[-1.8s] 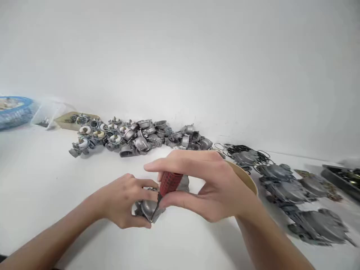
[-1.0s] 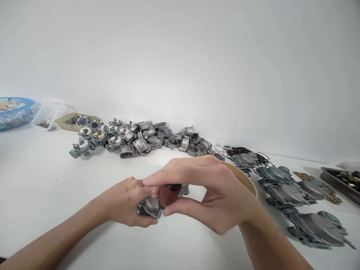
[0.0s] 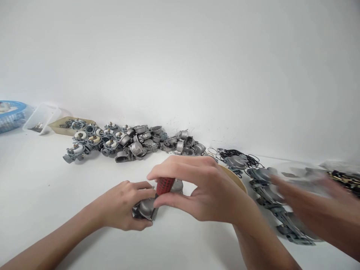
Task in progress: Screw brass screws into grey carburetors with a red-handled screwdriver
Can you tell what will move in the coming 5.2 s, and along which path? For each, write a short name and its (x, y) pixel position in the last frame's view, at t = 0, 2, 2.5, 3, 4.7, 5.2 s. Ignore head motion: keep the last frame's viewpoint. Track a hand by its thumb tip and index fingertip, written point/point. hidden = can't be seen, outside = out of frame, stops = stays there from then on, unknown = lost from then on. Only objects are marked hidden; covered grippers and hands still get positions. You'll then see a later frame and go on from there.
red-handled screwdriver: (164, 187) (235, 181) stops
grey carburetor: (144, 209) hidden hidden hidden (346, 228) (346, 228)
grey carburetor: (177, 186) (177, 186) (177, 186) (175, 187) (166, 193) (164, 190)
left hand: (147, 222)/(157, 203) (157, 234)/(164, 224) (159, 207)/(154, 206) (165, 200)/(164, 191) (154, 201)/(157, 189) (167, 208)/(168, 210)

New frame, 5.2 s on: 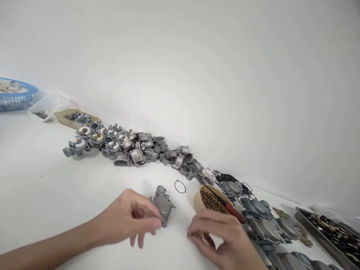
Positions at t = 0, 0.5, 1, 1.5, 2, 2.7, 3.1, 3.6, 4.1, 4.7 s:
red-handled screwdriver: (228, 206) (228, 206) (228, 206) (228, 206) (228, 206) (228, 206) (227, 201) (238, 198) (213, 194) (203, 197)
grey carburetor: (161, 205) (161, 205) (160, 211) (161, 211) (162, 213) (159, 213) (158, 212) stops
small brass screw: (188, 235) (159, 246) (150, 213) (152, 213) (152, 210) hidden hidden hidden hidden hidden
small brass screw: hidden hidden (170, 205) (170, 204) (171, 208) (169, 219) hidden hidden hidden hidden
left hand: (162, 225)/(161, 228) (161, 259)/(162, 253) (152, 208)/(149, 211) (151, 212)/(152, 215) (149, 209)/(150, 213) (153, 226)/(159, 199) (154, 223)/(160, 201) (156, 225)/(159, 201) stops
right hand: (190, 231)/(188, 238) (170, 251)/(163, 250) (172, 204)/(171, 203) (172, 205)/(168, 203) (172, 208)/(171, 207) (172, 222)/(166, 219) (224, 202)/(220, 192) (239, 200)/(234, 195) (222, 194)/(219, 198) (208, 195)/(203, 202)

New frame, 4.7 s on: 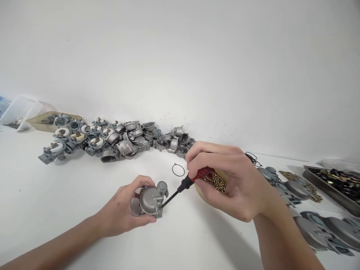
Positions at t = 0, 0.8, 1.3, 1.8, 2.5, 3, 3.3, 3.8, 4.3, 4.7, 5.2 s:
red-handled screwdriver: (191, 178) (191, 182) (175, 179) (182, 185) (181, 183) (180, 182) (179, 179) (179, 182) (181, 186) (194, 178) (174, 189)
left hand: (152, 216)/(154, 189) (149, 217)/(154, 189) (154, 220)/(160, 193) (154, 220)/(162, 196) (154, 219)/(161, 195) (154, 220)/(162, 195) (154, 220)/(161, 195) (154, 221)/(161, 195) (155, 222)/(161, 193) (153, 239)/(157, 189) (153, 229)/(157, 195)
right hand: (199, 175)/(192, 184) (201, 179)/(192, 187) (173, 185)/(157, 157) (172, 191)/(159, 170) (173, 188)/(159, 166) (173, 190)/(160, 163) (170, 188)/(159, 168) (169, 186)/(160, 168) (177, 183)/(162, 172) (186, 186)/(186, 150) (167, 195)/(157, 164)

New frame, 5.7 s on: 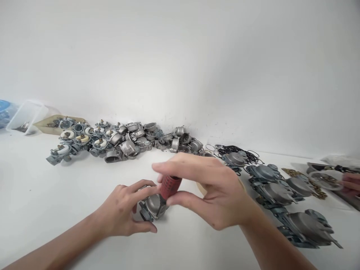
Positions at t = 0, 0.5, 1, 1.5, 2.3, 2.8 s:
red-handled screwdriver: (168, 188) (167, 190) (170, 192) (177, 185) (237, 183) (238, 186)
grey carburetor: (152, 205) (152, 205) (152, 206) (154, 205) (154, 211) (158, 224)
left hand: (156, 229)/(160, 190) (158, 231)/(161, 189) (159, 229)/(161, 188) (160, 223)/(161, 188) (151, 225)/(160, 181) (151, 228)/(162, 187)
right hand: (168, 193)/(152, 170) (166, 196)/(149, 179) (174, 191)/(153, 186) (177, 193)/(168, 182) (239, 185)/(238, 183) (167, 245)/(149, 205)

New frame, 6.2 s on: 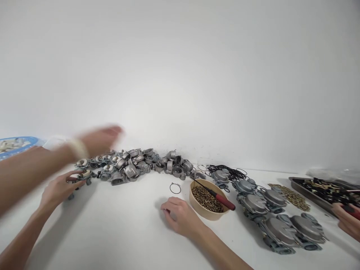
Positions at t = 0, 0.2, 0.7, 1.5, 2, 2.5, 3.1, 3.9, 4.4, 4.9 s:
carburetor with yellowish float: (82, 176) (82, 193) (151, 208) (168, 201) stops
carburetor with white float: hidden (63, 204) (135, 208) (148, 202) (145, 202) (145, 202) (148, 201) (150, 202) (147, 200) (147, 200)
grey metal carburetor bowl cover: hidden hidden hidden hidden (176, 173) (176, 177) (161, 172) (146, 194) stops
left hand: (100, 175)/(99, 172) (76, 192)/(75, 188) (144, 212)/(150, 202) (158, 217)/(163, 186) (144, 222)/(154, 189) (138, 217)/(147, 188) (145, 212)/(150, 189) (148, 213)/(149, 185) stops
right hand: (166, 210)/(161, 212) (161, 222)/(157, 227) (157, 227)/(152, 196) (170, 200)/(169, 182) (175, 179)/(177, 173) (177, 182)/(179, 177) (163, 169)/(157, 166) (135, 184)/(143, 186) (168, 168)/(170, 162) (173, 169)/(174, 164)

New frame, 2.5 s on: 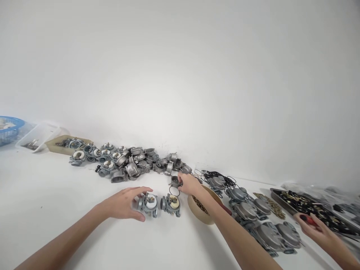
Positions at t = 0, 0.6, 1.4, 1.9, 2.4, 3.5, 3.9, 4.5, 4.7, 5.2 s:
carburetor with white float: (148, 204) (151, 203) (152, 204) (151, 202) (151, 202) (151, 203) (150, 204) (149, 206) (149, 206) (152, 213)
grey metal carburetor bowl cover: (176, 180) (169, 176) (151, 196) (152, 196) (152, 198) (152, 199) (150, 200) (150, 202) (150, 203) (153, 209)
grey metal carburetor bowl cover: hidden hidden hidden (171, 168) (174, 170) (177, 174) (175, 191) (172, 197) stops
left hand: (142, 220)/(151, 190) (149, 215)/(153, 191) (151, 215)/(151, 187) (153, 216)/(152, 184) (152, 216)/(153, 186) (154, 222)/(153, 183) (153, 216)/(155, 192) (153, 219)/(155, 194) (151, 220)/(155, 194) (153, 228)/(159, 201)
right hand: (177, 185)/(178, 180) (171, 174)/(164, 169) (141, 185)/(147, 187) (169, 170)/(170, 164) (173, 171)/(174, 166) (171, 177)/(174, 172) (176, 198)/(181, 191) (175, 207)/(179, 202) (189, 187)/(188, 191) (201, 204)/(192, 206)

